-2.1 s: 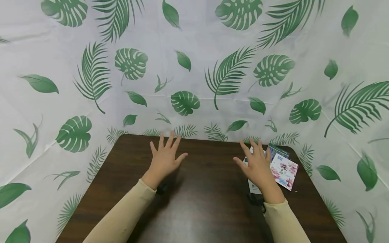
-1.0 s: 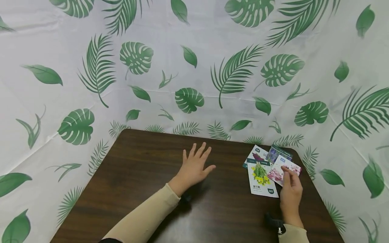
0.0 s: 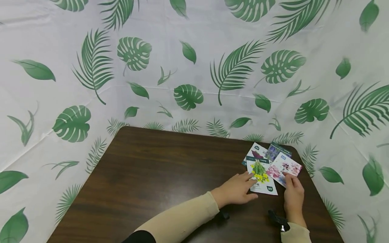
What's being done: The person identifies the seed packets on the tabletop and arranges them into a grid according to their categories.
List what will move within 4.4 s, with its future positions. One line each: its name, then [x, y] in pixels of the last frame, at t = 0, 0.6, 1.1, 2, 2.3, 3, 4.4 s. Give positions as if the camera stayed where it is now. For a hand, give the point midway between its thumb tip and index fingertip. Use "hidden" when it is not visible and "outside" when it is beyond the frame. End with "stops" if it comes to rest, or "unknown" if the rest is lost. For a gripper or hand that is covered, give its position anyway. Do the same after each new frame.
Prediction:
yellow flower seed packet: [261, 175] [258, 175] [253, 175] [243, 172] [240, 173] [227, 165] [191, 149]
pink blossom seed packet: [284, 169] [283, 168] [285, 168] [277, 164] stops
left hand: [259, 188] [254, 193] [250, 193] [246, 187] [242, 185] [235, 175] [200, 158]
right hand: [288, 173] [274, 175] stops

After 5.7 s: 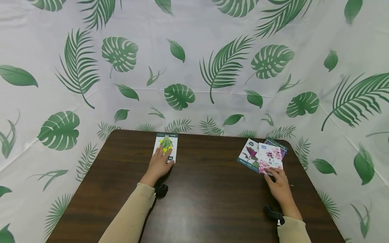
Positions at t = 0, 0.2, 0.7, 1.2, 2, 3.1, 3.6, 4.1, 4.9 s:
pink blossom seed packet: [271, 159] [271, 159] [271, 159] [267, 159] [253, 159] [242, 162] [236, 163] [228, 163] [214, 155]
right hand: [267, 172] [266, 172] [267, 173] [262, 173] [249, 174] [239, 177] [234, 178] [226, 179] [213, 170]

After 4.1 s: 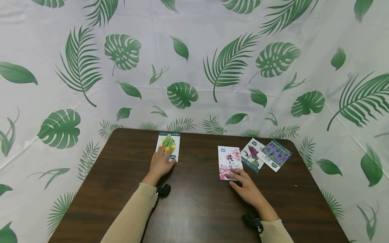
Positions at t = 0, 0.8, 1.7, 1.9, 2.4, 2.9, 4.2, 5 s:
pink blossom seed packet: [231, 163] [217, 155] [208, 150] [208, 150] [206, 147] [204, 148] stops
right hand: [229, 179] [216, 170] [206, 163] [209, 163] [207, 164] [207, 164] [210, 160] [233, 153]

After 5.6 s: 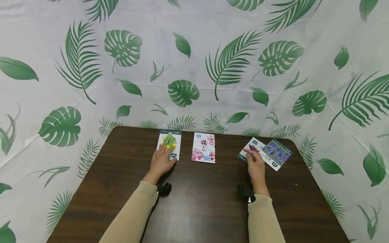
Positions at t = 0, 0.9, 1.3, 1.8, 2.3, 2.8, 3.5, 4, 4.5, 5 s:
magenta vegetable seed packet: [252, 153] [254, 155] [256, 155] [254, 154] [251, 154] [251, 154] [248, 154] [239, 154] [240, 155] [238, 159]
right hand: [248, 152] [253, 156] [253, 157] [251, 157] [247, 157] [249, 157] [244, 157] [236, 158] [237, 158] [235, 164]

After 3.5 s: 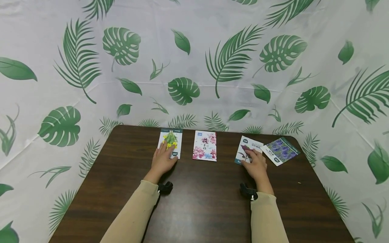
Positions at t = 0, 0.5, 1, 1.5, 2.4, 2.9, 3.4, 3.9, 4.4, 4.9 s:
magenta vegetable seed packet: [249, 152] [241, 152] [242, 153] [239, 158] [238, 167] [233, 175] [229, 181] [225, 185] [219, 188] [214, 189]
right hand: [246, 155] [238, 157] [238, 156] [236, 162] [235, 171] [231, 173] [228, 176] [223, 181] [216, 183] [211, 184]

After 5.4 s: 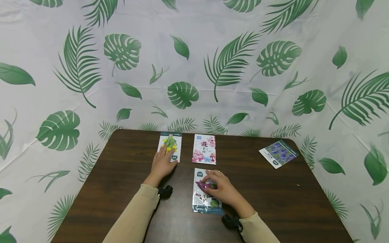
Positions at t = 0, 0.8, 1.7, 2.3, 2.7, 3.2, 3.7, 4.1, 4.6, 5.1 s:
magenta vegetable seed packet: [207, 191] [194, 190] [185, 189] [175, 188] [173, 189] [168, 192] [165, 187] stops
right hand: [205, 186] [192, 185] [185, 185] [182, 186] [182, 187] [179, 189] [178, 189] [177, 189] [177, 190] [185, 180]

